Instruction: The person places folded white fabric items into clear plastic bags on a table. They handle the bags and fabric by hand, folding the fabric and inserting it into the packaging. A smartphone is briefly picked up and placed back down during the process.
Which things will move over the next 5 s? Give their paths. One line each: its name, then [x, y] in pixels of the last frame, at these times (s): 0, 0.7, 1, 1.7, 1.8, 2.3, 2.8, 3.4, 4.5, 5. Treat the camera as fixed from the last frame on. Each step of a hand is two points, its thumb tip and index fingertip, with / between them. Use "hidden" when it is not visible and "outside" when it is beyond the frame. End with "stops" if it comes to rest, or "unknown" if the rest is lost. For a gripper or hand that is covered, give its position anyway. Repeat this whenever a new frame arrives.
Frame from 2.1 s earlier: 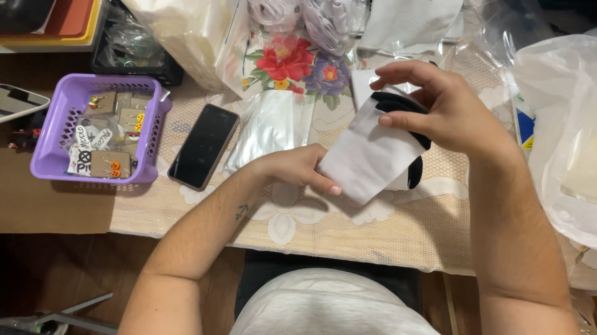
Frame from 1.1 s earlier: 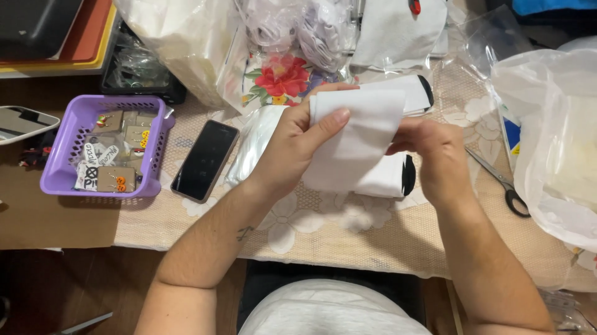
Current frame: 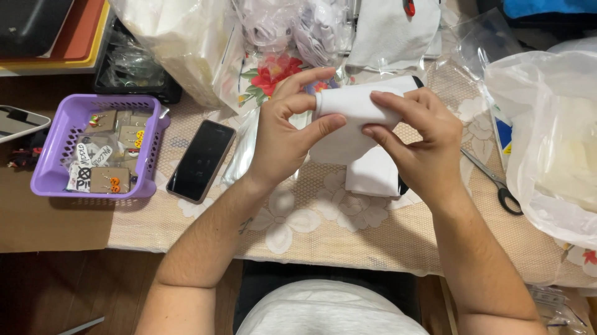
white socks with black toes: [353, 119] [368, 121] [368, 126] [393, 123] [386, 129] [375, 144] [372, 145] [350, 164] [416, 112] [421, 105]
clear plastic bag: hidden hidden hidden [269, 139] [269, 139] [272, 144] [275, 139] [323, 105] [323, 106] [341, 99]
left hand: [345, 116]/[338, 116] [359, 111]/[339, 95] [361, 103]/[354, 67] [294, 186]/[299, 162] [298, 183]/[302, 168] [294, 188]/[306, 172] [298, 143]/[302, 143] [328, 57]/[326, 66] [274, 90]/[277, 72] [317, 58]/[308, 13]
right hand: [367, 126]/[380, 96] [377, 127]/[381, 105] [372, 123]/[389, 98] [391, 103]/[388, 111] [383, 112]/[383, 120] [370, 124]/[368, 133] [369, 128]/[366, 135] [352, 162]/[349, 145] [423, 106]/[421, 100] [426, 108]/[431, 100]

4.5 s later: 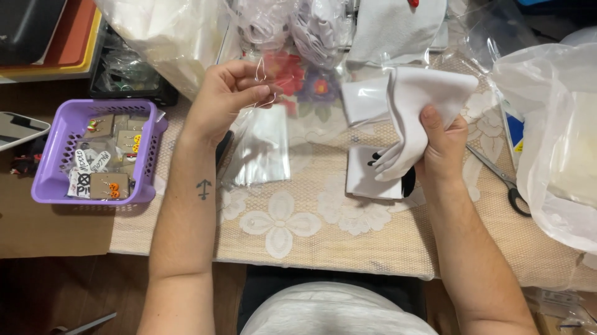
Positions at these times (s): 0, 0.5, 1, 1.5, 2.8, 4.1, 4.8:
white socks with black toes: [420, 112] [425, 104] [421, 110] [398, 125] [379, 145] [373, 130] [347, 167]
clear plastic bag: [322, 107] [339, 101] [337, 88] [333, 87] [363, 118] [367, 100] [342, 109]
left hand: [270, 92]/[272, 73] [311, 59]/[300, 12] [299, 41]/[273, 21] [320, 58]/outside [354, 107]/[356, 103] [334, 84]/[344, 93] [322, 126]/[353, 101]
right hand: [427, 106]/[425, 99] [430, 107]/[435, 99] [428, 110]/[433, 105] [406, 125]/[414, 120] [388, 147]/[394, 130] [380, 143]/[387, 132] [356, 169]/[352, 148]

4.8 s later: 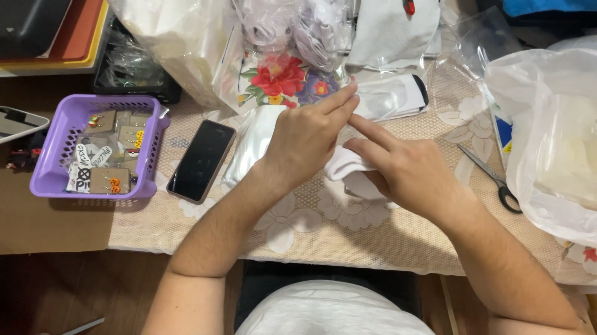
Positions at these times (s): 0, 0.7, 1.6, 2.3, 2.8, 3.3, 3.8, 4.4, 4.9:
white socks with black toes: [347, 163] [383, 163] [375, 158] [352, 168] [368, 145] [361, 139] [362, 131] [327, 164] [314, 158]
clear plastic bag: [343, 107] [334, 118] [340, 129] [337, 140] [347, 121] [353, 132] [362, 147] [334, 171] [336, 157]
left hand: [324, 124]/[353, 100] [339, 141]/[372, 115] [340, 154]/[373, 141] [336, 166]/[357, 150] [333, 170]/[369, 144] [359, 191]/[383, 176] [379, 256]/[406, 248] [307, 142]/[308, 125] [285, 158]/[296, 133]
right hand: [356, 165]/[353, 145] [386, 129]/[374, 117] [384, 137]/[366, 134] [371, 158]/[351, 148] [412, 157]/[380, 129] [376, 144]/[355, 125] [371, 129]/[342, 119] [365, 149]/[330, 149] [450, 118]/[379, 113]

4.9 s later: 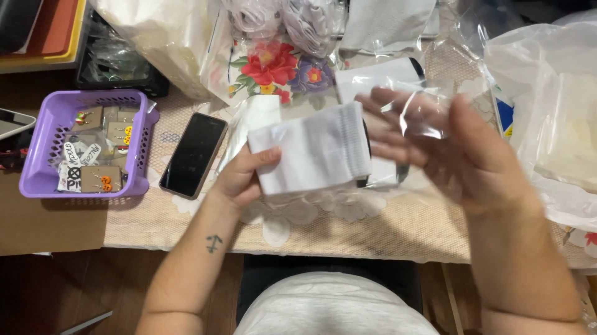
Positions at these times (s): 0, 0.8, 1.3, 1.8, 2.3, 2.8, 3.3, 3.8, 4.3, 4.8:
white socks with black toes: [310, 149] [327, 141] [305, 153] [351, 71] [379, 69] [385, 78] [387, 73] [378, 71] stops
clear plastic bag: [331, 147] [335, 144] [315, 144] [367, 75] [391, 71] [389, 77] [390, 74] stops
left hand: [279, 150]/[291, 123] [326, 175]/[337, 167] [258, 168]/[234, 134] [321, 77]/[313, 62] [357, 71]/[328, 41] [385, 81]/[375, 53] [386, 81]/[382, 55] [312, 122]/[298, 76] [220, 150]/[178, 117] [215, 169]/[157, 132]
right hand: [450, 103]/[375, 100] [432, 110]/[340, 107] [366, 110]/[365, 94] [449, 49]/[429, 48] [457, 49]/[494, 34] [380, 61]/[382, 45] [390, 59]/[402, 39] [426, 78]/[453, 49] [423, 83]/[449, 61] [420, 82]/[449, 62]

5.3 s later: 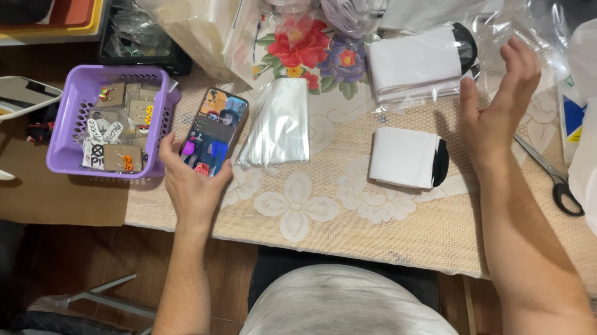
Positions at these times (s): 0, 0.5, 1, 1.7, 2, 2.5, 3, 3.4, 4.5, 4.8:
clear plastic bag: hidden hidden [286, 117] [283, 120] [322, 115] [331, 122] [351, 99] [359, 63] [351, 92] [351, 92]
white socks with black toes: [409, 158] [409, 158] [409, 158] [409, 158] [409, 158] [409, 158] [409, 158] [409, 158] [402, 151] [404, 138]
left hand: [229, 161]/[170, 134] [228, 153]/[175, 132] [282, 158]/[267, 130] [281, 134]/[286, 116] [346, 152]/[359, 144] [308, 134]/[311, 121] [314, 127]/[316, 114] [368, 98]/[347, 59] [414, 185]/[408, 136] [378, 139]/[384, 132]
right hand: [468, 74]/[503, 47] [459, 77]/[486, 52] [453, 83]/[457, 75] [318, 121]/[313, 126] [321, 105]/[338, 102] [344, 111]/[346, 111] [382, 73]/[392, 82] [366, 114]/[349, 74] [423, 149]/[434, 125] [421, 123]/[427, 98]

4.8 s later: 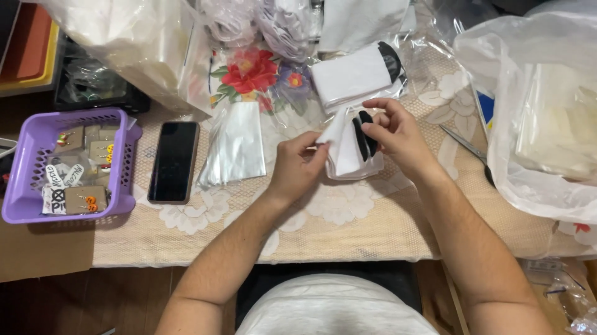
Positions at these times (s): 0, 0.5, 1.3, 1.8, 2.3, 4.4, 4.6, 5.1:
white socks with black toes: [353, 142] [322, 119] [328, 123] [368, 69] [321, 104] [347, 41] [312, 51] [286, 113]
left hand: [331, 146]/[334, 140] [281, 122]/[286, 115] [346, 157]/[346, 142] [338, 86]/[367, 50] [338, 88]/[332, 66] unknown
right hand: [365, 128]/[367, 105] [359, 128]/[361, 108] [352, 143]/[352, 130] [408, 57]/[397, 39] [386, 83]/[380, 61] [314, 103]/[334, 80] [353, 145]/[359, 127] [365, 117]/[360, 114]

